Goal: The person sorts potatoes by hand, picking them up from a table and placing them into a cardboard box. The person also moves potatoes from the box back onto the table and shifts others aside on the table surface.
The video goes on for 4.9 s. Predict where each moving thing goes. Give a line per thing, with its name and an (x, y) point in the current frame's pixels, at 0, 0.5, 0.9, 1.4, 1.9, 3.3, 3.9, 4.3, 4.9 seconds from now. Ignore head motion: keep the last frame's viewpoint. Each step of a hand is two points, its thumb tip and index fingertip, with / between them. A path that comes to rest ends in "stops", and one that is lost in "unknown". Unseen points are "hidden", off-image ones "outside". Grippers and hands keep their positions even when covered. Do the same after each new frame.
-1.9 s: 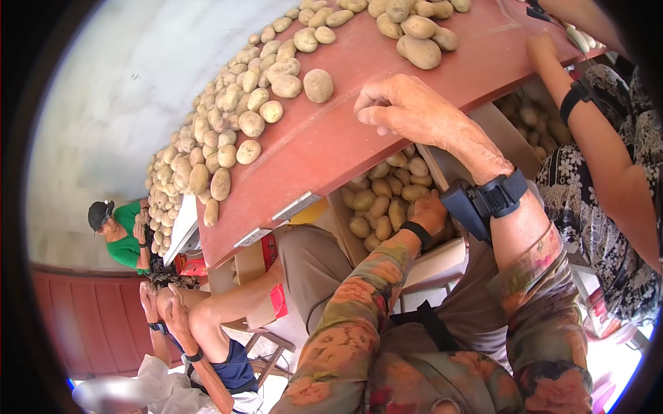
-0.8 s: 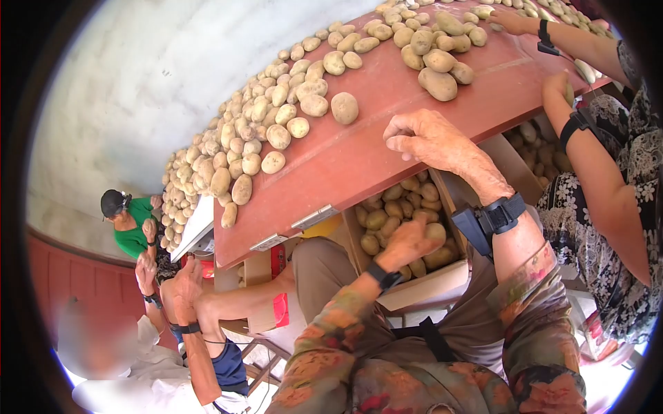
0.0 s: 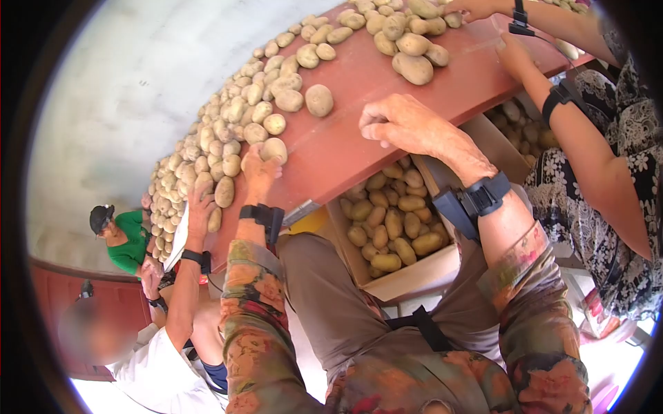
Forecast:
left hand: (279, 157)/(268, 145) (276, 154)/(263, 140) (381, 212)/(379, 195) (388, 221)/(384, 212) (384, 226)/(386, 211) (258, 189)/(249, 178) (266, 187)/(256, 173) (389, 225)/(385, 214) (396, 242)/(396, 236)
right hand: (369, 131)/(372, 130) (372, 131)/(376, 129) (370, 132)/(372, 130) (371, 138)/(372, 134) (373, 143)/(376, 139) (377, 151)/(379, 146) (378, 156)/(381, 149) (379, 163)/(382, 153) (381, 162)/(384, 155)

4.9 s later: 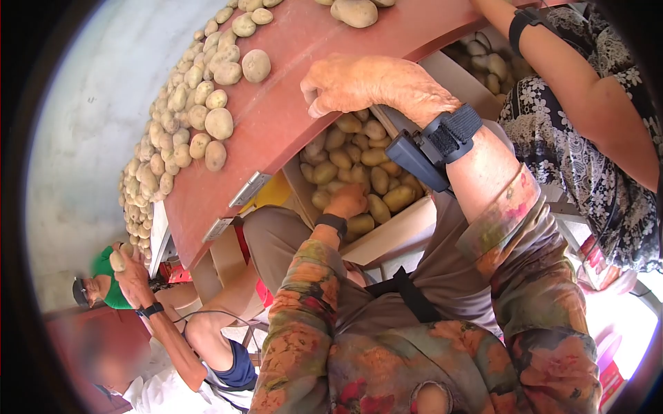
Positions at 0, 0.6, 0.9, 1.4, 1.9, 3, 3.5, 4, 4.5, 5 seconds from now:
small tan potato: hidden (365, 197) (309, 201) (197, 186) (200, 163) stops
oval yellow potato: (400, 198) (400, 198) (400, 198) (400, 198) (400, 198) (400, 198) (394, 189) (385, 178) (236, 197) (210, 177)
left hand: (364, 200)/(363, 195) (372, 191)/(370, 192) (313, 196)/(314, 194) (197, 190)/(193, 182) (199, 182)/(190, 173) (396, 186)/(396, 173) (401, 192)/(402, 189) (385, 179)/(381, 159) (220, 197)/(227, 176) (219, 176)/(197, 174)
right hand: (317, 111)/(322, 105) (318, 116)/(320, 104) (322, 116)/(326, 104) (327, 122)/(333, 109) (324, 111)/(330, 100) (327, 104)/(331, 98) (322, 110)/(325, 99) (323, 110)/(327, 99) (327, 112)/(332, 102) (330, 110)/(334, 100)

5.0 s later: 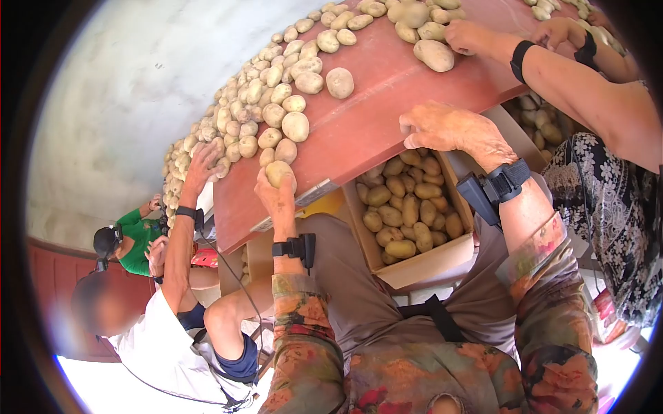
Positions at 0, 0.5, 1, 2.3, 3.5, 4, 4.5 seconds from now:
large pale yellow potato: (400, 248) (400, 248) (400, 248) hidden (300, 165) stops
left hand: (288, 175)/(265, 168) (291, 180)/(261, 171) (288, 186)/(257, 176) (404, 248)/(407, 239) (312, 182)/(302, 159) (283, 172)/(277, 155) (282, 127)/(288, 115)

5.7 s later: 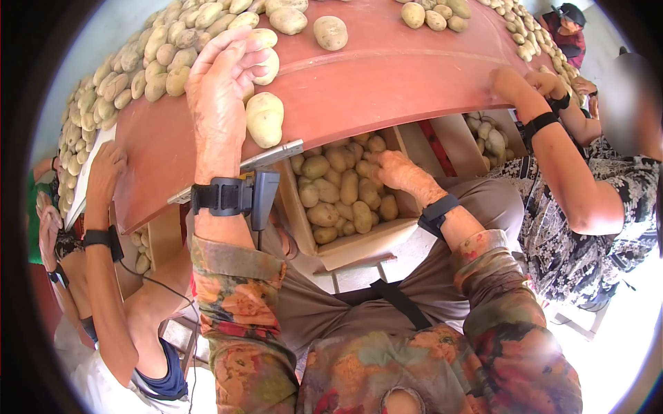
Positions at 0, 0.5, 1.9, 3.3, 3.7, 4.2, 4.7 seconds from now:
left hand: (237, 43)/(248, 30) (196, 52)/(202, 38) (212, 51)/(218, 40) (249, 40)/(254, 30) (229, 47)/(235, 35) stops
right hand: (371, 173)/(373, 163) (368, 197)/(365, 182) (308, 117)/(303, 86) (379, 183)/(385, 173) (372, 213)/(382, 210) (367, 224)/(366, 211) (366, 233)/(365, 220)

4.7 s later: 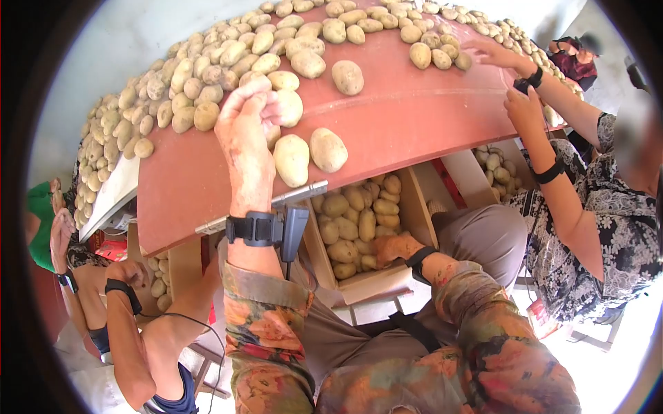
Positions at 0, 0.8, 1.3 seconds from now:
elongated yellow potato: (371, 261) (372, 244) (355, 114)
right hand: (383, 268)/(382, 256) (380, 244)/(379, 243) (358, 123)/(359, 121)

